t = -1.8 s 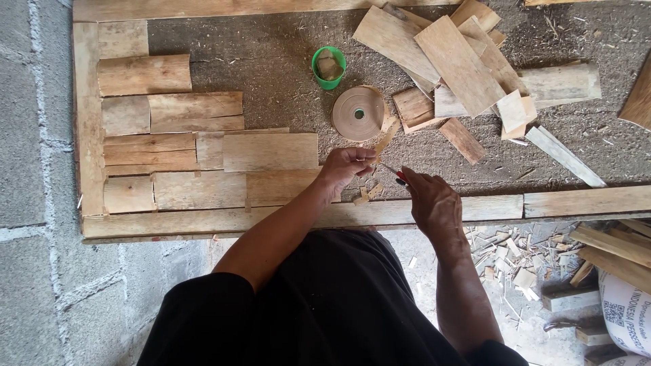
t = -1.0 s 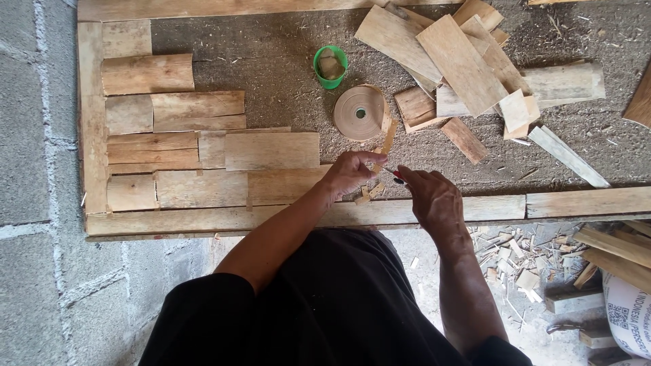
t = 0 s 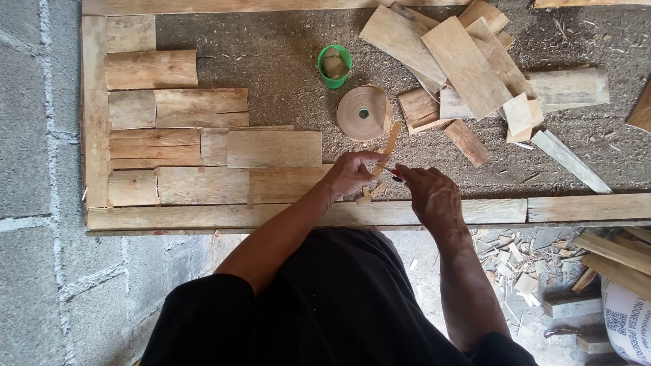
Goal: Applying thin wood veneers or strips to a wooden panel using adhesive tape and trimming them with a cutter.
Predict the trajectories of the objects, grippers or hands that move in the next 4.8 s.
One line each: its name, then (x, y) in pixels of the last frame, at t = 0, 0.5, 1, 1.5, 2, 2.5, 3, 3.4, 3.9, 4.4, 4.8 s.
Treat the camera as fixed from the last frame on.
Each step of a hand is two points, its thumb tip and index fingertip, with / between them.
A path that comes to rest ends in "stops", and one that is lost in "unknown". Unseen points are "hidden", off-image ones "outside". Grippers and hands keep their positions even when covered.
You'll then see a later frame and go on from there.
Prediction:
red utility cutter: (401, 177) (401, 175) (407, 183) (423, 180) (434, 163) (430, 170) stops
short piece of brown paper tape: (379, 168) (380, 165) (377, 164) (374, 162) (362, 163) (360, 161) (327, 156) (313, 148) (296, 135) (305, 89) (309, 74)
left hand: (375, 178)/(386, 158) (377, 176)/(389, 158) (379, 173)/(386, 149) (373, 175)/(375, 156) (360, 168)/(360, 159) (353, 162)/(353, 150) (330, 156)/(319, 138) (312, 147)/(308, 139) (293, 130)/(289, 133) (296, 85)/(291, 85) (303, 66)/(300, 67)
right hand: (404, 177)/(396, 166) (411, 175)/(398, 165) (415, 184)/(405, 179) (425, 183)/(422, 177) (430, 167)/(431, 158) (365, 164)/(365, 155) (333, 155)/(337, 155) (313, 147)/(318, 150) (302, 135)/(303, 138) (312, 92)/(318, 100) (316, 72)/(322, 81)

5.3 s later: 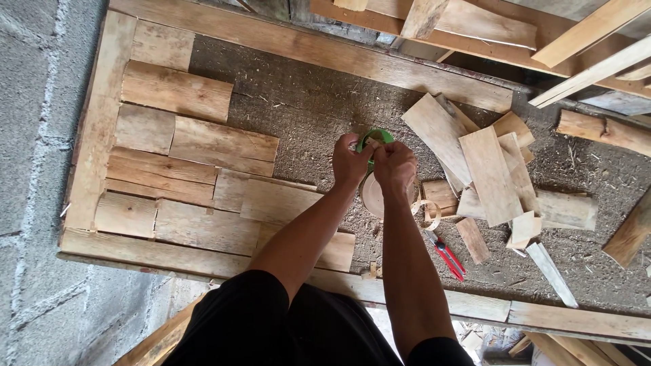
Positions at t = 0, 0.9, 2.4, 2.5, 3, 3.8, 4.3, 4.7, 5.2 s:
short piece of brown paper tape: (372, 145) (385, 146) (378, 151) (376, 151) (382, 149) (382, 155) (382, 154) (340, 179) (255, 198)
left hand: (376, 144)/(357, 136) (372, 136)/(363, 133) (371, 148)/(372, 132) (370, 146)/(371, 131) (374, 144)/(371, 125) (380, 148)/(358, 137) (376, 147)/(354, 136) (340, 178)/(334, 164) (256, 195)/(251, 185)
right hand: (379, 147)/(383, 153) (395, 152)/(396, 156) (386, 147)/(390, 148) (390, 145)/(390, 148) (399, 148)/(401, 143) (384, 156)/(387, 163) (396, 160)/(399, 163) (347, 179)/(349, 177) (251, 197)/(255, 196)

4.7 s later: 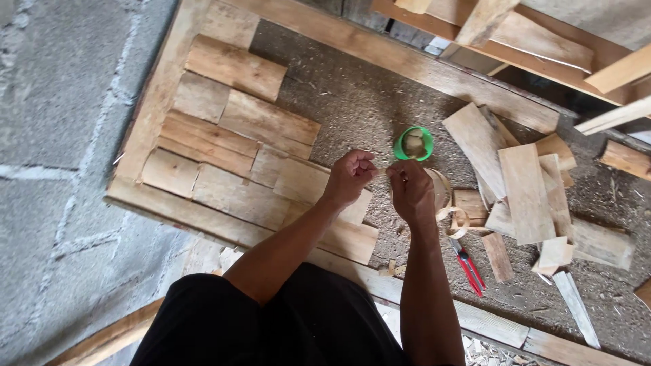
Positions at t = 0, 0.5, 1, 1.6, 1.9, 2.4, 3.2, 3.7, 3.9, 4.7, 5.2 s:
short piece of brown paper tape: (380, 172) (296, 177) (219, 143) (201, 120) (200, 119) (195, 120) (192, 117) (194, 116) (194, 116) (186, 115) (188, 114)
left hand: (378, 172)/(374, 158) (294, 175)/(290, 165) (191, 149)/(188, 142) (182, 134)/(179, 111) (178, 130)/(176, 110) (176, 132)/(185, 119) (179, 132)/(188, 116) (177, 131)/(186, 116) (176, 130)/(187, 115) (173, 129)/(169, 107) (173, 130)/(174, 109)
right hand: (390, 172)/(392, 170) (292, 173)/(295, 174) (217, 139)/(222, 141) (199, 117)/(206, 117) (200, 118)/(204, 117) (199, 116)/(205, 115) (196, 115)/(201, 115) (195, 110)/(206, 110) (196, 107)/(207, 109) (189, 112)/(197, 109) (186, 109)/(196, 105)

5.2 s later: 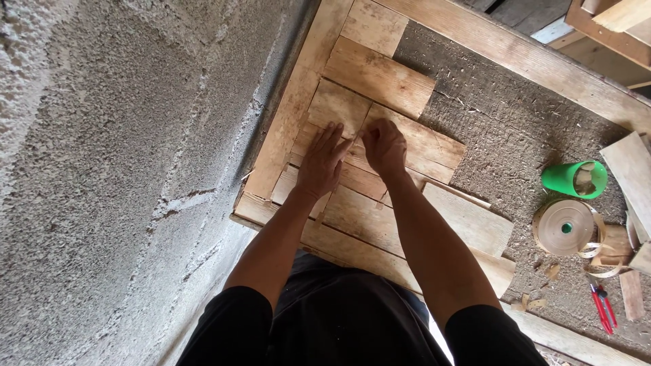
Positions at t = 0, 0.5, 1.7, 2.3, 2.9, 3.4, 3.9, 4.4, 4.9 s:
left hand: (341, 154)/(349, 132) (340, 151)/(342, 125) (344, 152)/(341, 126) (339, 151)/(340, 124) (341, 147)/(347, 125) (363, 145)/(371, 124) (365, 149)/(375, 128) (387, 199)/(393, 173) (412, 264)/(412, 243)
right hand: (359, 132)/(370, 129) (356, 140)/(370, 128) (358, 130)/(371, 130) (356, 137)/(370, 125) (375, 166)/(380, 152) (415, 271)/(421, 262) (487, 300)/(496, 294) (547, 308)/(559, 304) (554, 288)/(564, 283)

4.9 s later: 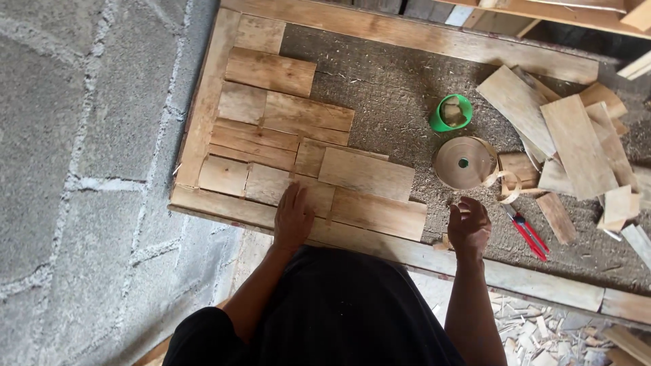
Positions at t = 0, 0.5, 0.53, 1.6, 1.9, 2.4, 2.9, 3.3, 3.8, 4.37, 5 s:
left hand: (310, 207)/(303, 186) (297, 165)/(280, 143) (294, 160)/(278, 138) (277, 117)/(269, 98) (275, 117)/(266, 94) (267, 110)/(267, 95) (269, 108)/(269, 86) stops
right hand: (454, 206)/(462, 199) (453, 208)/(458, 202) (454, 209)/(458, 203) (423, 213)/(428, 207) (415, 210)/(420, 203) (353, 155)/(355, 146) (313, 84)/(315, 76) (319, 76)/(327, 69) (320, 79)/(325, 73) (318, 79)/(323, 73) (349, 110)/(355, 103)

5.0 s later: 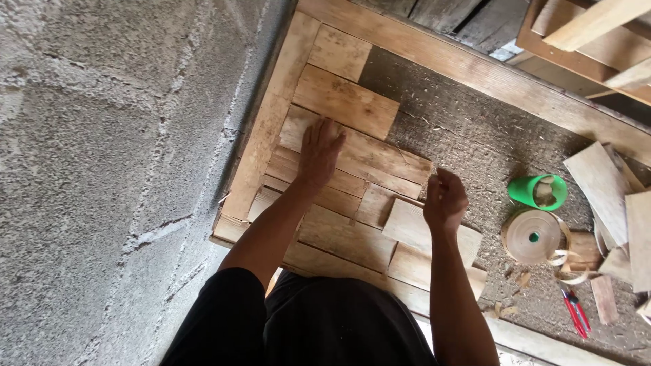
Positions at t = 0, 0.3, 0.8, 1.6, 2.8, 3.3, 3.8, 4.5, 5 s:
red utility cutter: (576, 311) (576, 311) (576, 311) (570, 307) (353, 143) (355, 143) (353, 142) (382, 151) (408, 159)
left hand: (338, 149)/(345, 131) (337, 148)/(340, 136) (345, 157)/(349, 139) (340, 161)/(344, 146) (356, 164)/(338, 142) stops
right hand: (434, 177)/(440, 170) (470, 245)/(475, 238) (537, 307)/(546, 302) (574, 312)/(576, 314) (374, 151)/(351, 135) (373, 148)/(350, 133) (371, 149)/(350, 133) (401, 156)/(380, 144) (427, 165)/(406, 152)

